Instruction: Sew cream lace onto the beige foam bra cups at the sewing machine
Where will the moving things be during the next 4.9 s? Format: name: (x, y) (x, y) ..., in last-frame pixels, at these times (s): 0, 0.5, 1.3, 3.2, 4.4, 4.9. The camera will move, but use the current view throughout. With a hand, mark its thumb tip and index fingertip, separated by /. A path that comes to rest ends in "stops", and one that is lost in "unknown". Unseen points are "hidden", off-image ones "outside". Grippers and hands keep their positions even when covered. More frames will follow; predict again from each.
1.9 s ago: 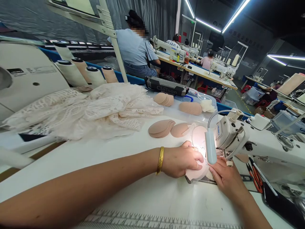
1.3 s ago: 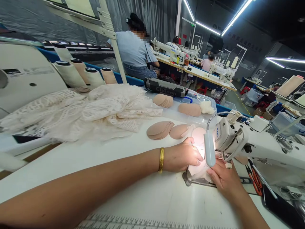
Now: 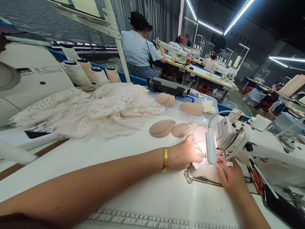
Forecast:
beige foam bra cup with cream lace: (202, 159) (202, 159) (200, 148) (191, 146) hidden hidden
cream lace piece with mesh lining: hidden hidden hidden hidden (40, 120) (167, 208)
cream lace piece with mesh lining: hidden hidden hidden hidden (41, 124) outside
left hand: (190, 157)/(201, 165) (192, 158)/(200, 163) (197, 171)/(192, 174) (205, 164)/(202, 163) (114, 143)/(121, 128) outside/(172, 187)
right hand: (218, 164)/(215, 163) (218, 165)/(216, 164) (209, 176)/(205, 177) (211, 167)/(208, 161) unknown

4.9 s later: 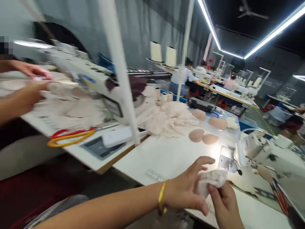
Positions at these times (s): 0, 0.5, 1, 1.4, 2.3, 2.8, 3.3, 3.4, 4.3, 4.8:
cream lace piece with mesh lining: (214, 178) (215, 161) (219, 167) (222, 168) (223, 172) (220, 172) (223, 173) (221, 178) (216, 179) (214, 177)
cream lace piece with mesh lining: (205, 186) (197, 176) (212, 201) (201, 215) (203, 206) (190, 164) (182, 136) stops
black thread snips: (264, 193) (261, 190) (228, 185) (217, 213) (226, 182) (251, 191) (265, 199) stops
left hand: (209, 207)/(214, 170) (204, 164)/(212, 183) (216, 173)/(215, 191) (225, 192)/(215, 181) (225, 193)/(229, 175) (208, 150)/(208, 143) (225, 166)/(219, 167) (218, 163)/(214, 164) (215, 161)/(209, 158) (210, 137)/(211, 138)
right hand: (210, 184)/(206, 175) (262, 187)/(257, 184) (227, 191)/(221, 189) (211, 224)/(205, 207) (225, 184)/(222, 180) (247, 192)/(247, 182) (227, 184)/(228, 170) (224, 179)/(228, 163) (230, 166)/(225, 172) (227, 165)/(223, 170)

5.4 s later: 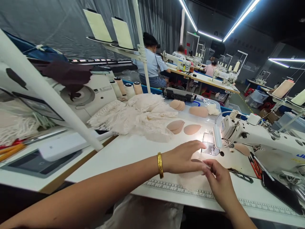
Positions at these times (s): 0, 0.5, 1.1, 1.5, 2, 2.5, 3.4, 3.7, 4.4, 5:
cream lace piece with mesh lining: (194, 178) (197, 163) (203, 155) (204, 153) (207, 152) (207, 151) (207, 153) (207, 152) (192, 151) (192, 176)
beige foam bra cup: (195, 174) (197, 161) (207, 158) (208, 157) (209, 155) (208, 154) (207, 156) (207, 155) (195, 154) (193, 184)
left hand: (203, 169)/(206, 155) (194, 157)/(191, 157) (203, 157)/(200, 161) (207, 162)/(202, 160) (207, 157)/(204, 155) (208, 154)/(208, 154) (205, 149)/(210, 152) unknown
right hand: (204, 167)/(202, 164) (208, 157)/(202, 158) (216, 159)/(209, 159) (216, 158)/(209, 158) (217, 157)/(211, 154) (218, 156)/(213, 158) (220, 158)/(212, 157) (219, 157)/(212, 155) (208, 159)/(211, 148) (207, 176)/(207, 162)

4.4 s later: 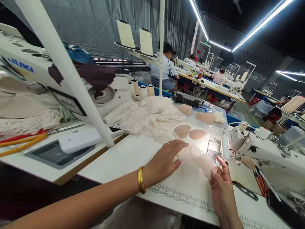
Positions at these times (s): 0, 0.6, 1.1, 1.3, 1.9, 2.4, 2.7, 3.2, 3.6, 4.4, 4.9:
cream lace piece with mesh lining: (199, 159) (199, 187) (205, 187) (203, 183) (206, 184) (208, 182) (208, 182) (213, 171) (210, 190) (214, 187) (214, 185)
beige foam bra cup: (202, 163) (200, 195) (204, 189) (203, 186) (206, 187) (208, 184) (208, 184) (215, 173) (213, 179) (216, 174) (216, 171)
left hand: (192, 168)/(195, 165) (205, 184)/(208, 179) (203, 178)/(208, 171) (205, 168)/(206, 170) (210, 164)/(208, 169) (210, 162)/(210, 169) (212, 166)/(213, 171) (216, 186)/(218, 188) (202, 173)/(203, 181) (207, 171)/(208, 176) (206, 169)/(208, 174)
right hand: (214, 169)/(217, 158) (213, 188)/(212, 173) (223, 176)/(217, 169) (210, 186)/(219, 168) (213, 183)/(220, 168) (214, 183)/(220, 169) (216, 181)/(222, 169) (217, 185)/(223, 169) (223, 167)/(215, 169) (227, 168)/(218, 167) (229, 170)/(222, 173)

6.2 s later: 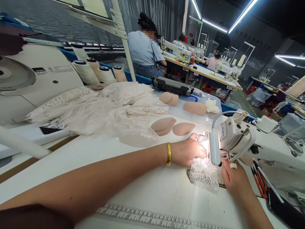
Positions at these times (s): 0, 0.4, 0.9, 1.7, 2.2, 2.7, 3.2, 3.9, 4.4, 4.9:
cream lace piece with mesh lining: (204, 173) (204, 174) (205, 167) (207, 166) (202, 174) (200, 166) (204, 172) (204, 169) (206, 161) (205, 159)
beige foam bra cup: (205, 163) (205, 164) (205, 164) (207, 164) (203, 174) (203, 165) (199, 177) (201, 171) (203, 164) (203, 161)
left hand: (193, 159)/(197, 164) (193, 162)/(200, 166) (192, 168)/(192, 169) (193, 167)/(195, 170) (192, 190)/(197, 178) (195, 172)/(197, 182) (193, 165)/(194, 174) (193, 163)/(200, 169) (195, 157)/(199, 165) (190, 156)/(199, 164)
right hand: (225, 166)/(216, 161) (225, 167)/(218, 162) (215, 177)/(213, 187) (213, 175)/(214, 177) (206, 190)/(205, 172) unknown

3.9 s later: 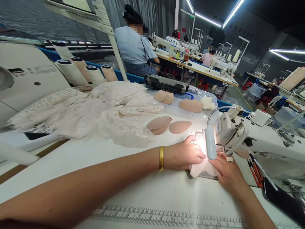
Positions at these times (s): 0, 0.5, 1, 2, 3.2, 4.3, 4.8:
cream lace piece with mesh lining: (201, 164) (203, 157) (202, 154) (200, 153) (196, 146) (191, 141) (191, 141)
cream lace piece with mesh lining: (132, 136) (132, 136) (132, 136) (132, 136) (132, 136) (128, 131) (146, 198)
beige foam bra cup: (199, 167) (201, 160) (201, 157) (200, 157) (199, 150) (198, 143) (198, 143)
left hand: (191, 160)/(198, 165) (192, 154)/(197, 161) (188, 153)/(197, 160) (191, 154)/(200, 160) (198, 167)/(193, 169) (147, 156)/(153, 147) (140, 172)/(144, 166)
right hand: (218, 167)/(206, 159) (217, 165)/(207, 152) (219, 164)/(209, 154) (222, 160)/(217, 157) (217, 171)/(209, 172) unknown

